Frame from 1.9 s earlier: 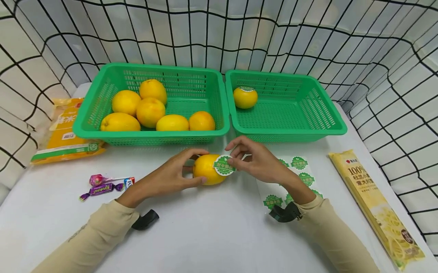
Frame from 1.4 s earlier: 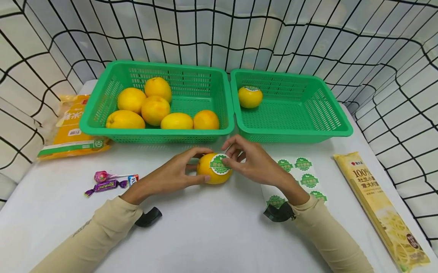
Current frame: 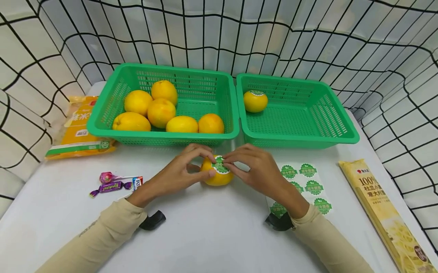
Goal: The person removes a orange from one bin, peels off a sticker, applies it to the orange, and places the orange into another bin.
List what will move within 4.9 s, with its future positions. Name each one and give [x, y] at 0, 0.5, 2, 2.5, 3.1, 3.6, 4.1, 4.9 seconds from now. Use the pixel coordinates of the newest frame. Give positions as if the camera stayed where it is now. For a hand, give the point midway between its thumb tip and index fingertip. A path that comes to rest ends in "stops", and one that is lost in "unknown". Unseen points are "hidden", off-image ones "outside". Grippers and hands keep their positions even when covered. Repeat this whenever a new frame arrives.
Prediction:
right hand: [217, 165] [216, 166] [215, 161] [211, 161] [213, 157] [212, 162] [215, 160] [214, 156]

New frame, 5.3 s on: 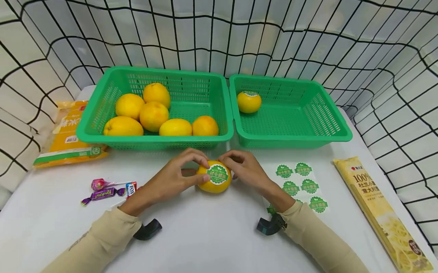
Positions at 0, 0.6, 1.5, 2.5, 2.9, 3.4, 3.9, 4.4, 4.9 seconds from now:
orange: [214, 177] [211, 174] [210, 177] [261, 185] [267, 178] [288, 103] [275, 106] stops
round green and white sticker: [218, 174] [211, 166] [212, 172] [269, 180] [276, 173] [294, 96] [279, 98] stops
left hand: [201, 172] [197, 169] [196, 171] [267, 80] [248, 90] [233, 95] stops
right hand: [212, 159] [207, 170] [195, 174] [248, 182] [255, 174] [276, 103] [261, 105] [260, 102] [260, 101]

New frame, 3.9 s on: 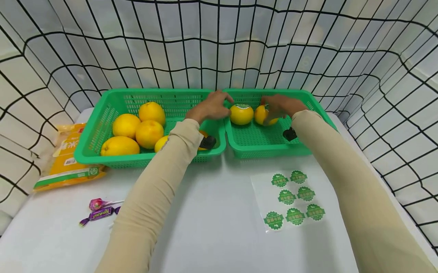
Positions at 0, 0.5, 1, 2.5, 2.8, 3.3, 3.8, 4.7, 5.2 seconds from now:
orange: [152, 114] [152, 114] [152, 114] [152, 114] [152, 114] [155, 115] [164, 104] [212, 187] [209, 188]
left hand: [223, 107] [223, 108] [223, 109] [154, 94] [153, 99] [155, 110] [162, 96] [207, 187] [201, 188]
right hand: [253, 115] [252, 112] [252, 111] [212, 134] [210, 136] [210, 135] [211, 137] [215, 135] [220, 133]

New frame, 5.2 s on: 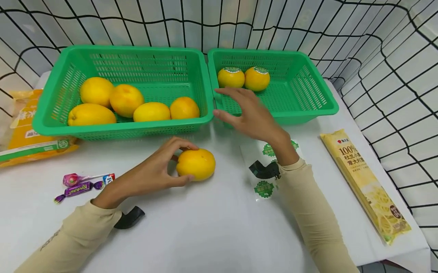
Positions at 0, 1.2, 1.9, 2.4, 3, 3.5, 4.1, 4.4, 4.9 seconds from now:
round green and white sticker: [264, 189] [266, 193] [202, 164] [200, 164] [195, 158] [193, 157] [195, 159] [195, 161] [197, 164]
left hand: [187, 165] [186, 165] [183, 165] [183, 166] [178, 164] stops
right hand: [208, 103] [256, 186] [196, 158] [193, 160] [187, 167] [191, 164] [198, 164] [192, 162] [195, 162]

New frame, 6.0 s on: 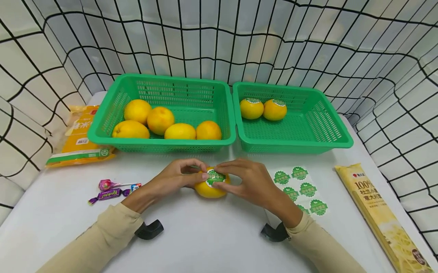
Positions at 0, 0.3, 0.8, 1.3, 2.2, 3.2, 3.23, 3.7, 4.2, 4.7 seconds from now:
orange: [211, 184] [213, 184] [213, 184] [241, 188] [252, 193] [311, 112] [311, 112] [304, 116] [299, 114] [299, 112]
round green and white sticker: [215, 178] [216, 179] [216, 179] [245, 182] [257, 186] [316, 102] [316, 102] [312, 103] [308, 105] [304, 106]
left hand: [200, 174] [198, 175] [198, 174] [227, 164] [255, 97] [236, 106] stops
right hand: [207, 178] [205, 178] [200, 182] [228, 186] [238, 190] [297, 109] [296, 109] [289, 112] [284, 111] [289, 109]

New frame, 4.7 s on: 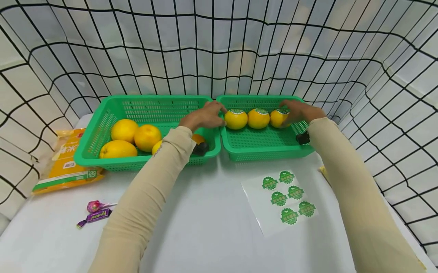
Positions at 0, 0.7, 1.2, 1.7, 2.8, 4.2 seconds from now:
orange: [148, 138] [148, 138] [148, 138] [146, 138] [170, 130] [200, 193]
right hand: [272, 116] [268, 121] [217, 137] [204, 139] [206, 140] [239, 150]

